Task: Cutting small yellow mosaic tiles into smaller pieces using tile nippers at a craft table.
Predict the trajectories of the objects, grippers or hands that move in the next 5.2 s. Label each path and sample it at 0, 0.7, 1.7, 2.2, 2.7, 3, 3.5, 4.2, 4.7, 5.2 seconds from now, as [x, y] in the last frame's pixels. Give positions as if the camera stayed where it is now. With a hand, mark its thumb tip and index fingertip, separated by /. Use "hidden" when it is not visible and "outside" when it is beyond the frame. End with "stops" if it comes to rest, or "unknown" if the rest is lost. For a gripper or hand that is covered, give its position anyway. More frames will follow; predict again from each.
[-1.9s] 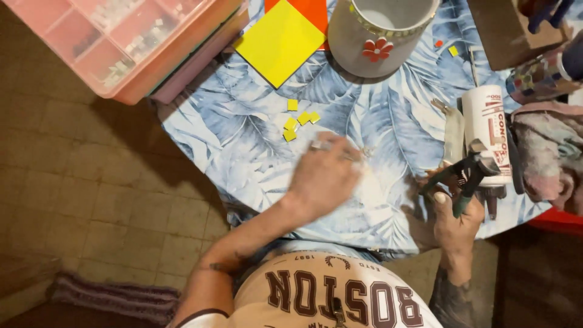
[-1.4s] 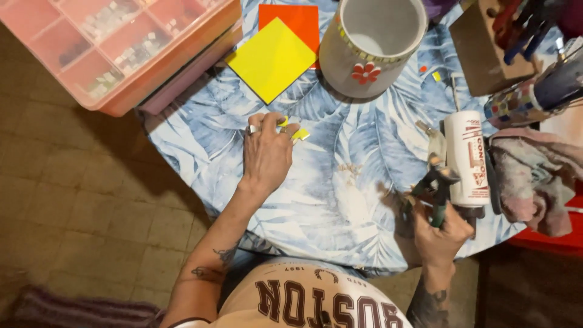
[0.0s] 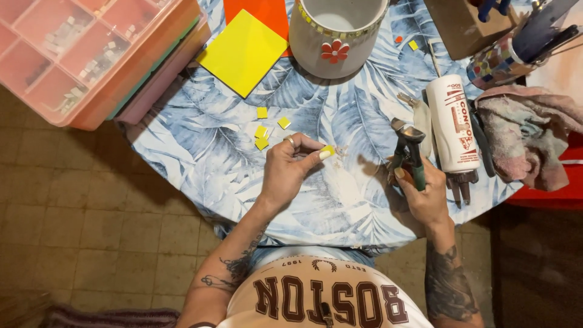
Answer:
green-handled tile nippers: [409, 153] [375, 161] [368, 165] [372, 163] [372, 164] [373, 164] [366, 165] stops
small yellow mosaic tile: [328, 151] [321, 147] [318, 150] [315, 150] [319, 146] [321, 150] [323, 151] [323, 155] stops
left hand: [325, 154]/[324, 145] [316, 151]/[320, 136] [313, 153]/[314, 144] [315, 153]/[319, 141] [311, 151]/[316, 135] [316, 152]/[315, 144] [317, 151]/[319, 142] [319, 155]/[320, 146] [319, 155]/[323, 146] [321, 156]/[326, 148]
right hand: [396, 170]/[397, 172] [394, 177]/[387, 162] [384, 185]/[382, 162] [390, 182]/[388, 160] [390, 183]/[389, 160] [390, 183]/[389, 158] [387, 184]/[384, 157] [387, 183]/[384, 159] stops

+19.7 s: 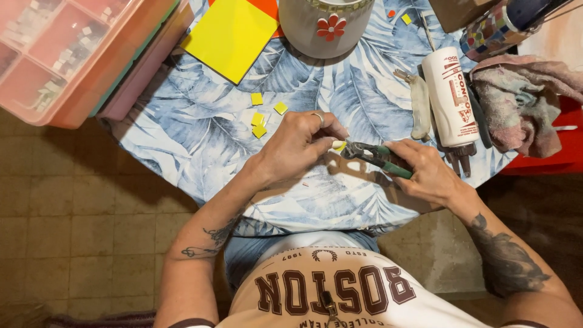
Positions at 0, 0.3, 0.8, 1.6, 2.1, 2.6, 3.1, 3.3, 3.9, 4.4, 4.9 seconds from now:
left hand: [331, 139]/[345, 137] [331, 139]/[345, 138] [337, 137]/[333, 152] [342, 141]/[333, 158] [338, 139]/[334, 157] [337, 141]/[336, 159] [335, 143]/[336, 159] [336, 149]/[327, 163] [321, 135]/[326, 159] [334, 142]/[330, 162] [332, 143]/[331, 161]

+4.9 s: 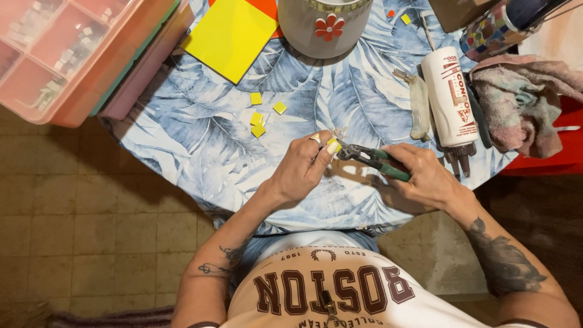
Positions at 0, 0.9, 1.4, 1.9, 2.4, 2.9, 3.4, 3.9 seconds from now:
right hand: [386, 174]/[381, 151] [388, 174]/[382, 151] [387, 174]/[382, 158] [389, 178]/[380, 152] [385, 178]/[379, 154] [384, 173]/[383, 166] [384, 175]/[380, 153] [384, 176]/[378, 154]

